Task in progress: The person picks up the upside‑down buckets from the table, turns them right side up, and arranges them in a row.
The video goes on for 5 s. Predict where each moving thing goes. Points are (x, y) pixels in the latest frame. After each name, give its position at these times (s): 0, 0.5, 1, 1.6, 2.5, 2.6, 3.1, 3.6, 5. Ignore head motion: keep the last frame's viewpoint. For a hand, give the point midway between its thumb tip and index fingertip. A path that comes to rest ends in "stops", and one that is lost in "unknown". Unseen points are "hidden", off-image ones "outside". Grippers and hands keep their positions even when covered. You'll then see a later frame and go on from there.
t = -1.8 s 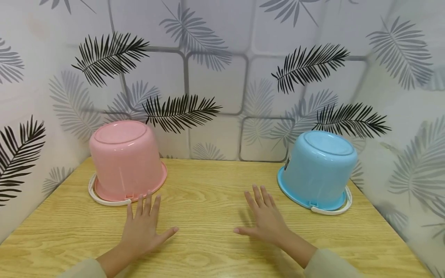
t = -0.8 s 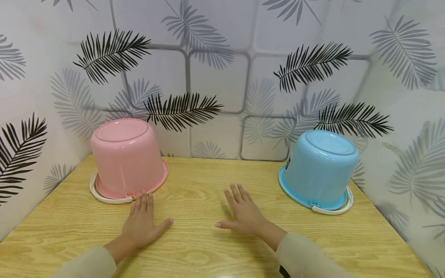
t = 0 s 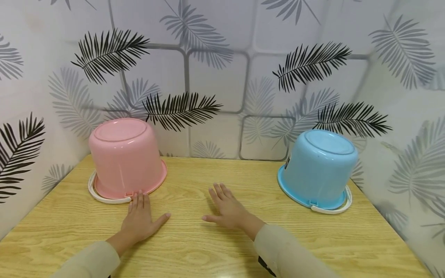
pink plastic bucket with white handle: (127, 160) (127, 160) (127, 160) (127, 160) (130, 165) (130, 165) (132, 167) (133, 170) hidden
left hand: (164, 198) (163, 198) (162, 198) (160, 202) (160, 207) (159, 208) (160, 212) (160, 214) unknown
right hand: (209, 197) (202, 195) (196, 192) unknown

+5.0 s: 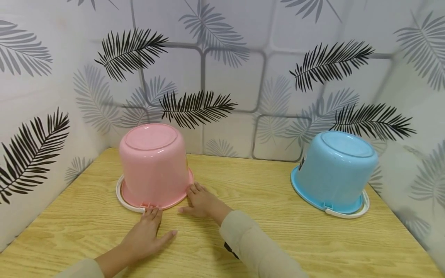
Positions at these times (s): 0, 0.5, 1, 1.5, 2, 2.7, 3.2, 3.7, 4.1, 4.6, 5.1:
pink plastic bucket with white handle: hidden (160, 166) (166, 165) (170, 164) (176, 163) (181, 164) (181, 164) (181, 165) (181, 165) (183, 167) (186, 170)

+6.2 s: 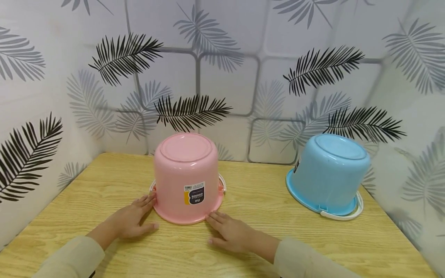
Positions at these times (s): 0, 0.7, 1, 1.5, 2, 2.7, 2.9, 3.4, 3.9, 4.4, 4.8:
pink plastic bucket with white handle: (187, 178) (190, 182) (193, 185) (194, 187) (193, 187) (193, 187) (193, 188) (188, 192) (189, 187) (190, 170) (191, 160)
left hand: (164, 205) (165, 209) (166, 212) (166, 212) (163, 201) (169, 200) (169, 201) (164, 205) (163, 203) (163, 190) (165, 184)
right hand: (209, 220) (213, 226) (216, 229) (224, 218) (233, 201) (225, 198) (223, 200) (220, 207) (224, 202) (227, 184) (228, 179)

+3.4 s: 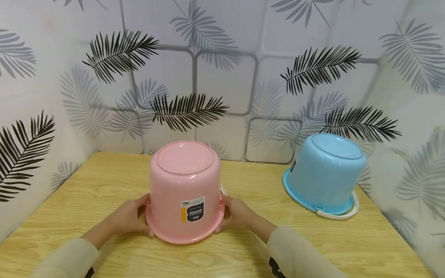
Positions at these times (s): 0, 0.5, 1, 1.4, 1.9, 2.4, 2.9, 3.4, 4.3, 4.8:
pink plastic bucket with white handle: (185, 192) (185, 187) (187, 170) (187, 159) (190, 158) (189, 158) (189, 158) (190, 167) (184, 170) (182, 168)
left hand: (161, 205) (159, 203) (159, 190) (161, 184) (161, 179) (156, 171) (151, 159) (150, 151) stops
right hand: (217, 206) (220, 201) (224, 184) (225, 178) (228, 171) (230, 164) (229, 165) (228, 163) (219, 160) (215, 158)

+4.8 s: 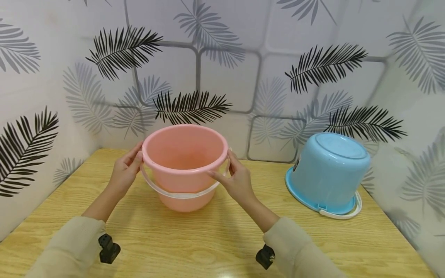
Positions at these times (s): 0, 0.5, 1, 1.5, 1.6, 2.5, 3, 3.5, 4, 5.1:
left hand: (151, 146) (150, 144) (148, 148) (175, 163) (182, 168) (221, 208) (234, 221) (245, 213) (255, 207) (278, 205)
right hand: (218, 157) (217, 154) (227, 161) (241, 181) (243, 185) (273, 205) (287, 205) (294, 205) (298, 204) (303, 210)

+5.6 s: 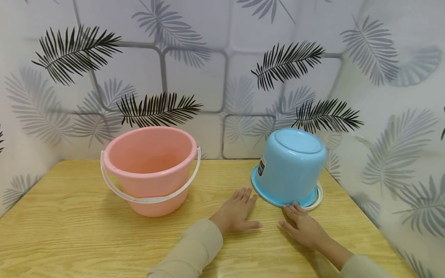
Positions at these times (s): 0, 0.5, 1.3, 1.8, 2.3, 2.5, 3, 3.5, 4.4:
blue plastic bucket with white handle: (289, 168) (287, 171) (283, 174) (281, 173) (275, 172) (272, 172) (270, 172) stops

